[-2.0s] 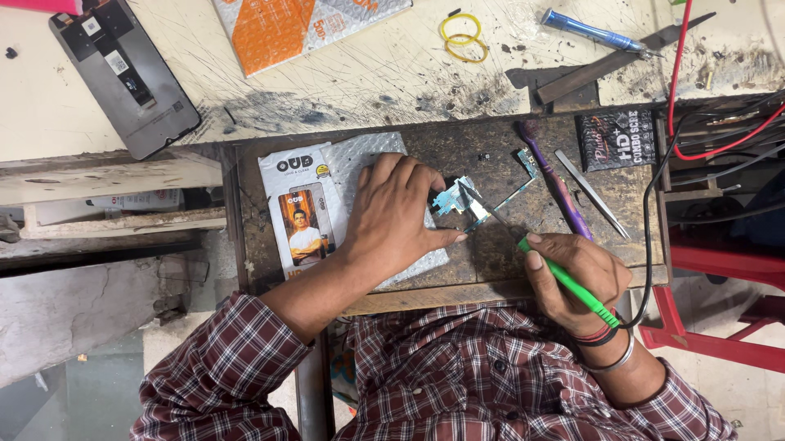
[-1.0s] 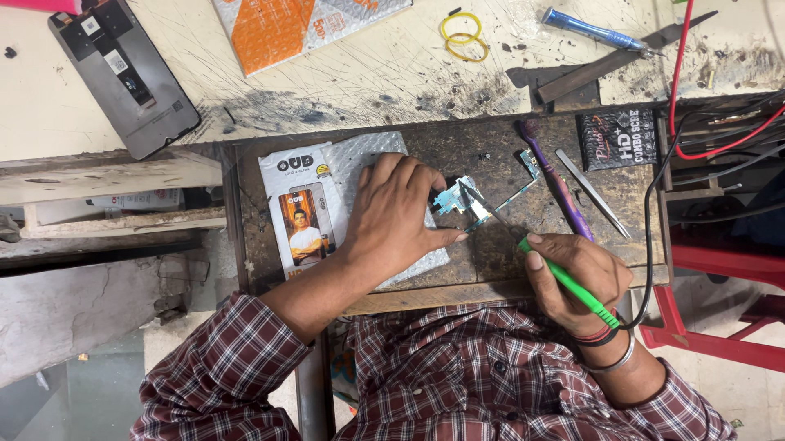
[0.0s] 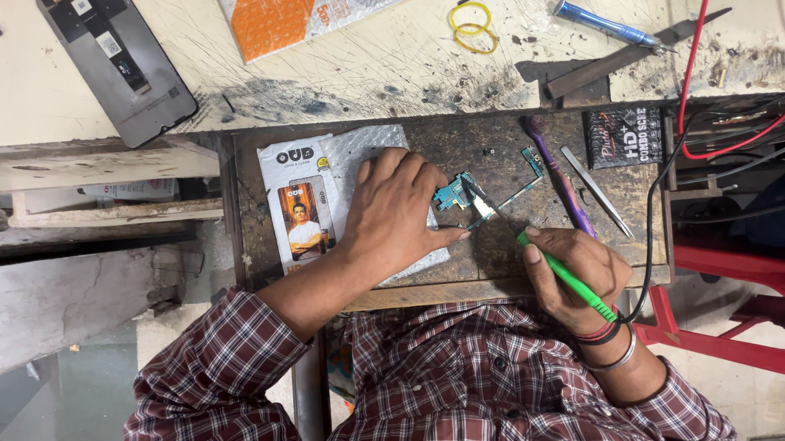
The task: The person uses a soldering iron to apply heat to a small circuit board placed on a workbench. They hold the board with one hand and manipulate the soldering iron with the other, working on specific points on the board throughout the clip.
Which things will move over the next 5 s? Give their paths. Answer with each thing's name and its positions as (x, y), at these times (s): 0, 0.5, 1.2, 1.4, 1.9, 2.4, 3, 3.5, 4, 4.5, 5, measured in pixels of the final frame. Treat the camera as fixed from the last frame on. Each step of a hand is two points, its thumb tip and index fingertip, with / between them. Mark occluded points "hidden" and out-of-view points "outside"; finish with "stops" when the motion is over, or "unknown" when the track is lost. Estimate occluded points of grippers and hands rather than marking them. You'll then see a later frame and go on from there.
left hand: (460, 240)/(436, 185) (462, 239)/(436, 193) stops

